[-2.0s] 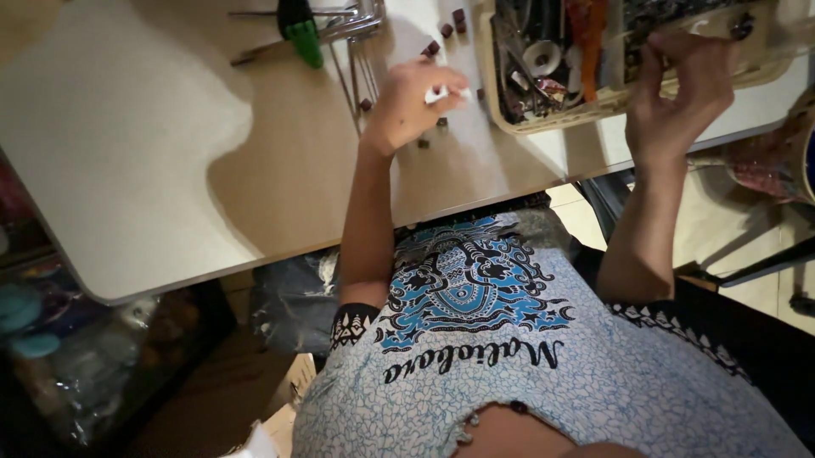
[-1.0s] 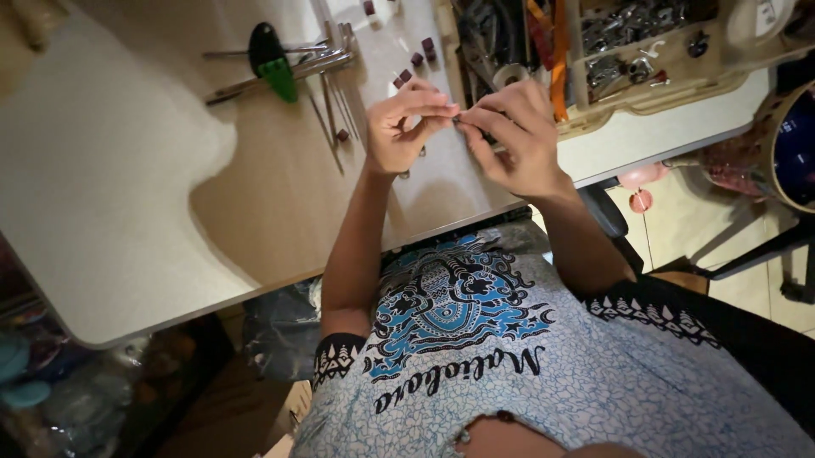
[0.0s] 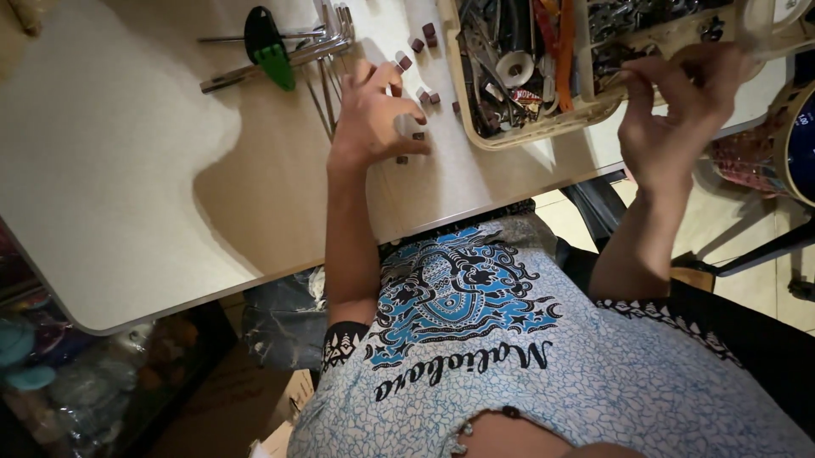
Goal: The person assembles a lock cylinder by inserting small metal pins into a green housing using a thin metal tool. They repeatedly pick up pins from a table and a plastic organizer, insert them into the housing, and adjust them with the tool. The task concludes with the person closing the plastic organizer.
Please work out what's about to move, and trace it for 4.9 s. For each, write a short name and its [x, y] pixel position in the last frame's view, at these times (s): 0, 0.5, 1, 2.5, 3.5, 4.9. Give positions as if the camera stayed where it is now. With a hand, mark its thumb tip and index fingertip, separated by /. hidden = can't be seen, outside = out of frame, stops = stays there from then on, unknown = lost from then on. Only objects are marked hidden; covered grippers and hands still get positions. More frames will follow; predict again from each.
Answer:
small maroon cap: [419, 136] [441, 129] [463, 122] hidden hidden hidden
small maroon cap: [424, 97] [424, 97] [424, 97] [424, 97] [446, 108] hidden
small maroon cap: [434, 98] [434, 98] [434, 98] [434, 98] hidden [459, 97]
left hand: [423, 155]/[418, 123] [441, 117]/[439, 108] [457, 123]/[455, 103] [377, 84]/[374, 77] [445, 113]/[448, 96] [443, 111]/[447, 82]
right hand: [633, 88]/[631, 75] [623, 88]/[625, 75] [468, 131]/[475, 117] [614, 79]/[622, 67] [554, 97]/[555, 78] [600, 96]/[606, 90]

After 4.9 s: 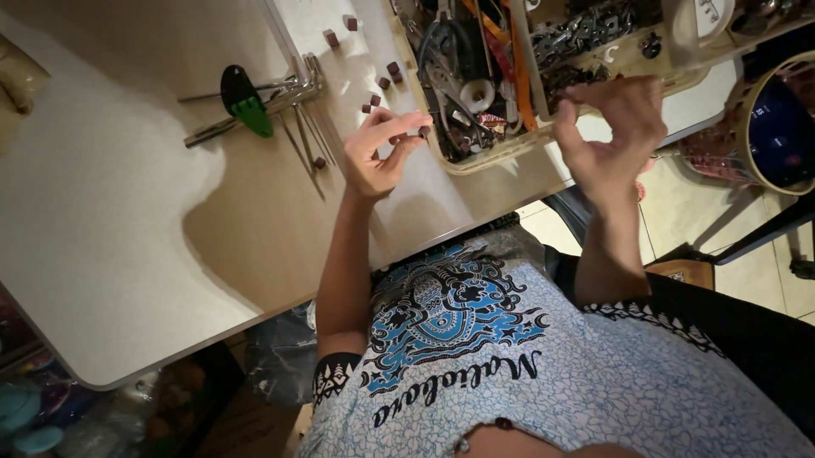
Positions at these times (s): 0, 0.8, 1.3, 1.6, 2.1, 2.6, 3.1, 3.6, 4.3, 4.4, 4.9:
small maroon cap: [424, 131] [434, 143] [440, 145] [462, 139] [516, 120] hidden hidden hidden hidden hidden hidden
small maroon cap: [429, 142] [429, 142] [429, 142] [429, 142] [429, 142] [429, 142] [429, 142] [429, 142] [441, 137] [467, 155] [524, 157]
left hand: [420, 138]/[419, 112] [428, 144]/[424, 117] [440, 154]/[436, 124] [439, 160]/[435, 136] [431, 152]/[435, 138] [435, 153]/[439, 141] [429, 150]/[434, 139] [440, 151]/[434, 129] [442, 139]/[437, 129] [474, 147]/[471, 139] [520, 165]/[526, 142]
right hand: [565, 107]/[571, 101] [452, 159]/[447, 138] [454, 158]/[448, 144] [475, 142]/[468, 130] [524, 120]/[526, 106] [571, 95]/[582, 80] [540, 134]/[564, 108] [604, 121]/[634, 106] [583, 136]/[596, 122] [570, 138]/[584, 125] [535, 159]/[546, 131]

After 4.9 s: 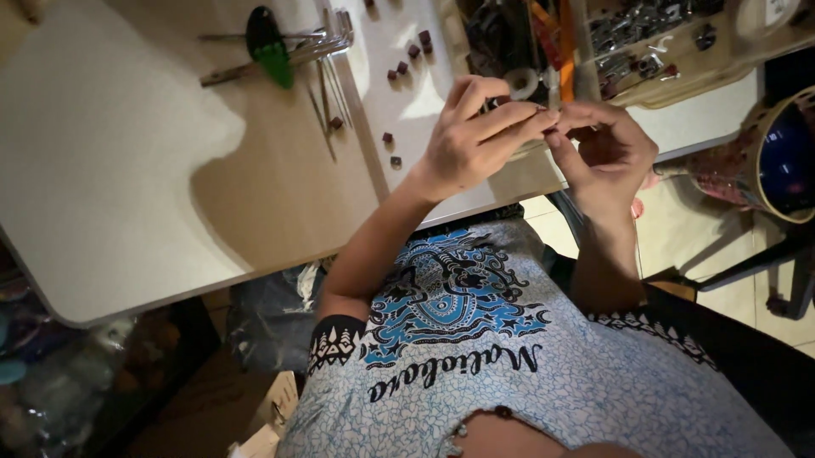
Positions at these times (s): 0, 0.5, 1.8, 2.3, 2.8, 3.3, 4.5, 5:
small maroon cap: [551, 126] [649, 61] hidden hidden hidden hidden hidden hidden
small maroon cap: [396, 162] hidden [532, 128] hidden hidden hidden hidden hidden
small maroon cap: [387, 137] [387, 137] [387, 137] [387, 137] [436, 130] [488, 123] hidden hidden
left hand: [540, 137]/[554, 111] [398, 128]/[420, 114] [507, 159]/[503, 131] [389, 167]/[383, 140] [411, 145]/[419, 144] [479, 140]/[480, 133] [507, 112]/[511, 90] [394, 94]/[391, 69]
right hand: [554, 134]/[571, 105] [647, 79]/[651, 70] [557, 134]/[550, 122] [625, 87]/[628, 69] [590, 102]/[595, 81] [495, 135]/[496, 122] [634, 55]/[656, 28] [579, 60]/[595, 32]

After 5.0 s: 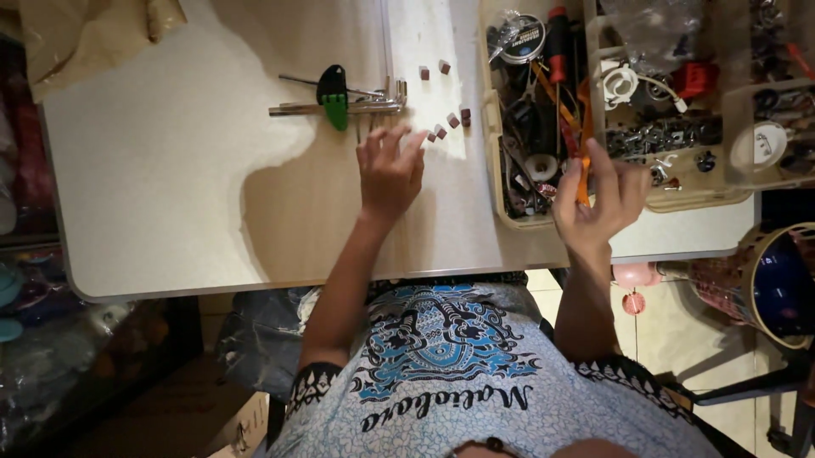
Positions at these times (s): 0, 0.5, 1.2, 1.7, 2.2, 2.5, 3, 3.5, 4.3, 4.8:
small maroon cap: [432, 136] [432, 136] [432, 136] [501, 149] [575, 163] [594, 165] hidden hidden hidden hidden
small maroon cap: [441, 131] [441, 131] [441, 131] [441, 131] [441, 131] [441, 131] [441, 131] [441, 131] [492, 165] [528, 179]
left hand: [419, 153]/[421, 133] [416, 140]/[422, 126] [426, 136]/[433, 117] [450, 139]/[446, 133] [563, 185]/[563, 159] [565, 190]/[563, 157] [559, 178]/[551, 168] [538, 172]/[544, 159] [489, 165]/[490, 154] [518, 180]/[526, 168]
right hand: [578, 162]/[593, 144] [587, 164]/[597, 146] [593, 174]/[601, 151] [584, 179]/[594, 161] [551, 178]/[566, 164] [571, 177]/[583, 168] [628, 169]/[652, 156] [628, 172]/[654, 153] [632, 174]/[638, 152] [524, 189]/[535, 167]

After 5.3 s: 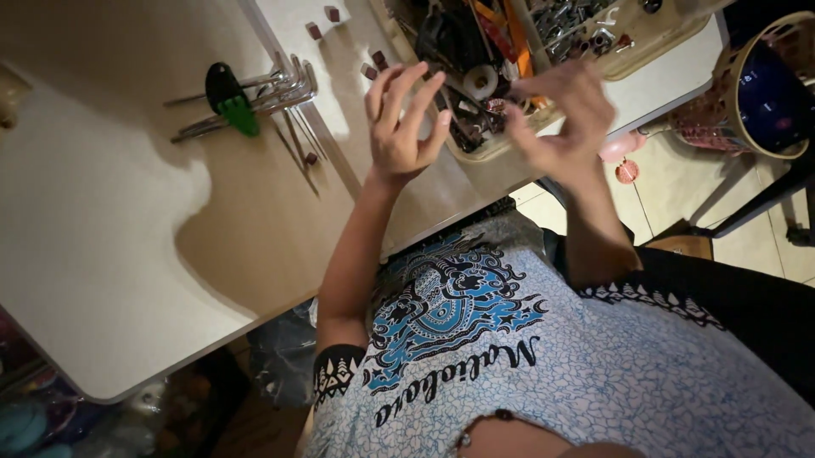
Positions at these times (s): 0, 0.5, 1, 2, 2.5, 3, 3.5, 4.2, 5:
small maroon cap: [369, 73] [369, 73] [369, 73] [368, 102] [384, 96] hidden hidden hidden hidden
small maroon cap: [379, 59] [379, 59] [379, 59] [379, 59] [379, 59] [379, 59] [379, 59] [392, 88] [405, 120]
left hand: [447, 107]/[442, 77] [441, 117]/[443, 92] [382, 102]/[371, 74] [389, 102]/[370, 96] [391, 101]/[380, 89] [411, 112]/[409, 91] [408, 109]/[412, 92] [369, 106]/[364, 94] [402, 126]/[393, 85]
right hand: [508, 107]/[519, 91] [593, 65]/[596, 43] [610, 74]/[635, 46] [454, 108]/[446, 82] [393, 104]/[387, 83] [519, 74]/[528, 66] [555, 72]/[573, 42] [478, 134]/[493, 103] [430, 132]/[422, 103]

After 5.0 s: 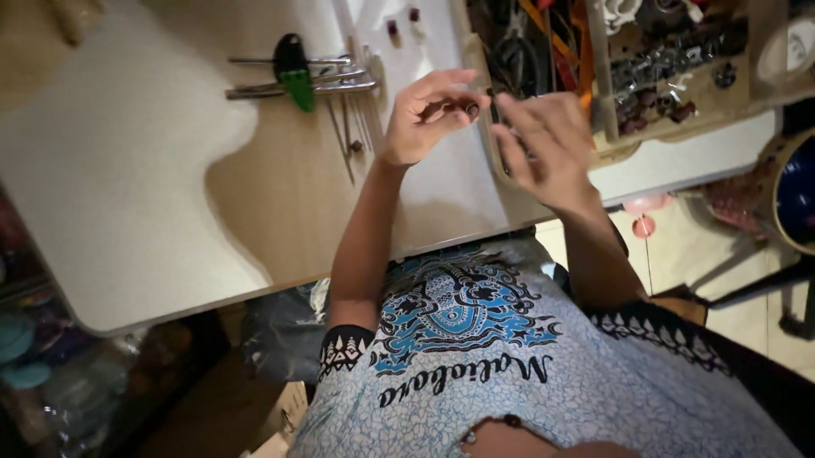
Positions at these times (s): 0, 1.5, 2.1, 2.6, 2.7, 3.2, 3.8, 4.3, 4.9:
small maroon cap: [471, 111] [497, 129] [593, 120] hidden hidden hidden hidden hidden hidden
small maroon cap: [392, 27] [392, 27] [392, 27] [392, 27] [392, 27] [392, 27] [429, 38] [459, 48] [496, 80]
left hand: [464, 116]/[466, 74] [477, 143]/[483, 84] [446, 85]/[450, 67] [446, 80]/[449, 65] [446, 79]/[449, 66] [464, 97]/[462, 87] [411, 54]/[413, 13] [453, 58]/[457, 35] [486, 82]/[486, 63]
right hand: [499, 128]/[504, 97] [508, 139]/[502, 116] [592, 124]/[593, 120] [650, 112]/[658, 100] [653, 115]/[662, 99] [592, 119]/[593, 99] [590, 119]/[603, 86] [578, 109]/[584, 87] [499, 94]/[509, 76]

